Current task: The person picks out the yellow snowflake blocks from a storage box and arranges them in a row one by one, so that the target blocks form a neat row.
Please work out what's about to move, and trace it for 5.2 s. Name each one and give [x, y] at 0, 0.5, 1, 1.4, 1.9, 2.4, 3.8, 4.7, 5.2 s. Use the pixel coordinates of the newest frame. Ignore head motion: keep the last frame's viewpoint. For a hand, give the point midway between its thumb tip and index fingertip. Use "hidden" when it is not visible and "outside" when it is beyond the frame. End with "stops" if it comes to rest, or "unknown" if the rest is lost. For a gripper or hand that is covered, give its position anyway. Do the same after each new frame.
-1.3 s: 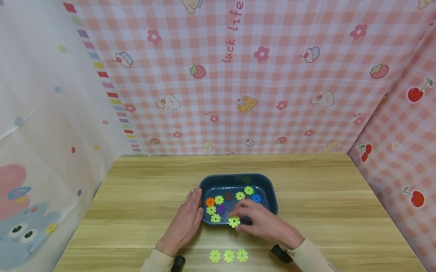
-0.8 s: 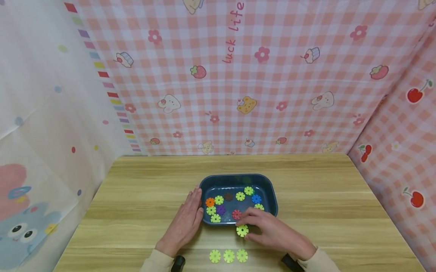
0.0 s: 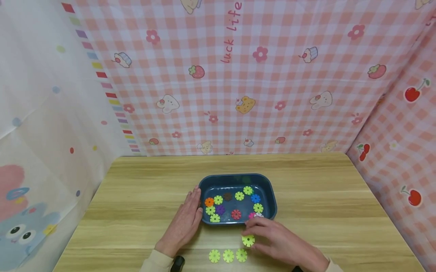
yellow snowflake block: [249, 240] [252, 248] [254, 254] stops
right hand: [243, 238] [247, 245] [247, 251] [248, 250] [248, 250] [241, 228] [215, 193] [214, 197] [215, 199]

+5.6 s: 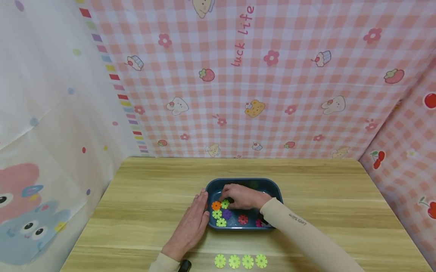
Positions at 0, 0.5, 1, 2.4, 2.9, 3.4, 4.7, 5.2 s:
yellow snowflake block: [225, 204] [226, 203] [227, 196] [245, 201] [252, 208] [259, 220] [276, 255] [277, 259]
right hand: [222, 202] [222, 202] [224, 195] [241, 200] [248, 207] [255, 218] [270, 250] [269, 252]

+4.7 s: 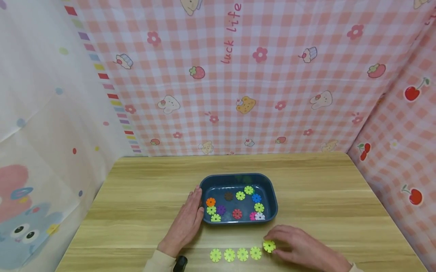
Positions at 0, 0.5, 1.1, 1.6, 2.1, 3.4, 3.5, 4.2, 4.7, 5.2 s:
right hand: [263, 243] [263, 245] [264, 246] [260, 239] [245, 215] [212, 200] [211, 201] [212, 201] [208, 205] [207, 204]

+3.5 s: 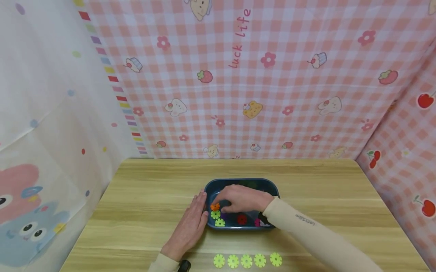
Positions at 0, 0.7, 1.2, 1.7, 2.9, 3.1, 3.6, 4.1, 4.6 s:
yellow snowflake block: [215, 215] [215, 215] [215, 215] [215, 211] [220, 208] stops
orange snowflake block: [215, 207] [218, 204] [226, 199] stops

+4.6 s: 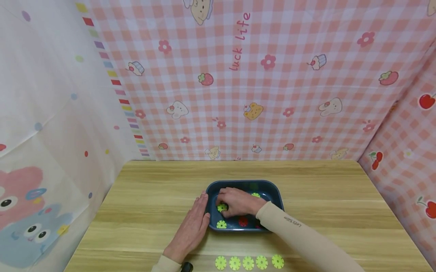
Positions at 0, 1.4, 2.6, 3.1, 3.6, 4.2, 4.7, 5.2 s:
yellow snowflake block: [222, 207] [233, 198] [248, 206] [259, 214] [270, 220] [281, 228] [288, 237] [290, 249]
right hand: [218, 207] [228, 198] [244, 206] [254, 213] [264, 219] [274, 226] [281, 234] [281, 246]

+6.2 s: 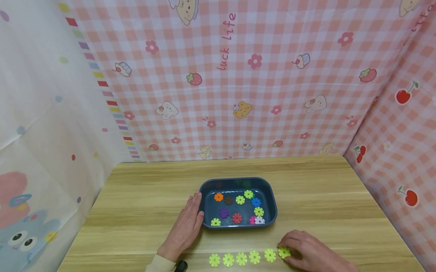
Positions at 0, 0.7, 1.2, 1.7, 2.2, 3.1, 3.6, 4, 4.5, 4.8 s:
right hand: [275, 250] [274, 245] [263, 227] [241, 219] [225, 213] [214, 213] [213, 216] stops

